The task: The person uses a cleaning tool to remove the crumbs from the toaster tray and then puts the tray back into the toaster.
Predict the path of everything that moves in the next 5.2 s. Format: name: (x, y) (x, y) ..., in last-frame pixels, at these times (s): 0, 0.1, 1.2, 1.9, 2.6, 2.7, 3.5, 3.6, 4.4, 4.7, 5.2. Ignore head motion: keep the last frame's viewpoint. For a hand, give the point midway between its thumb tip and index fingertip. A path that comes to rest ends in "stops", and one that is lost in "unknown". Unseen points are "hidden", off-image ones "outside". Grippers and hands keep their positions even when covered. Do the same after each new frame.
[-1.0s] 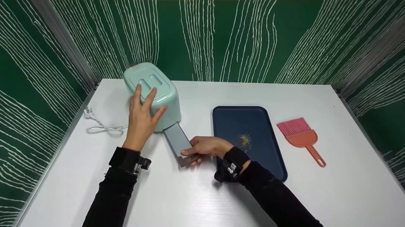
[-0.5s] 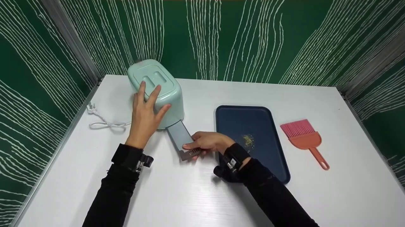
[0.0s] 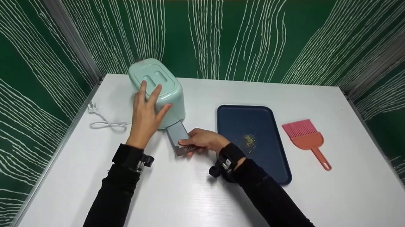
gray toaster crumb tray: (180, 137) (180, 137) (178, 133) (176, 130) (175, 129) (175, 129) (176, 127) stops
right hand: (189, 143) (189, 142) (191, 134) (188, 130) (187, 127) (186, 127) (186, 129) (186, 129) (183, 129) stops

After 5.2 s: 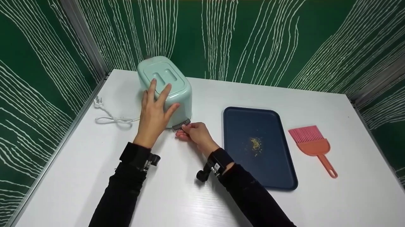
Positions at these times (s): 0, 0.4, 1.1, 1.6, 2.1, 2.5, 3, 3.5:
right hand: (190, 127) (190, 126) (190, 124) (189, 124) (189, 125) (188, 126) (200, 123) (225, 113)

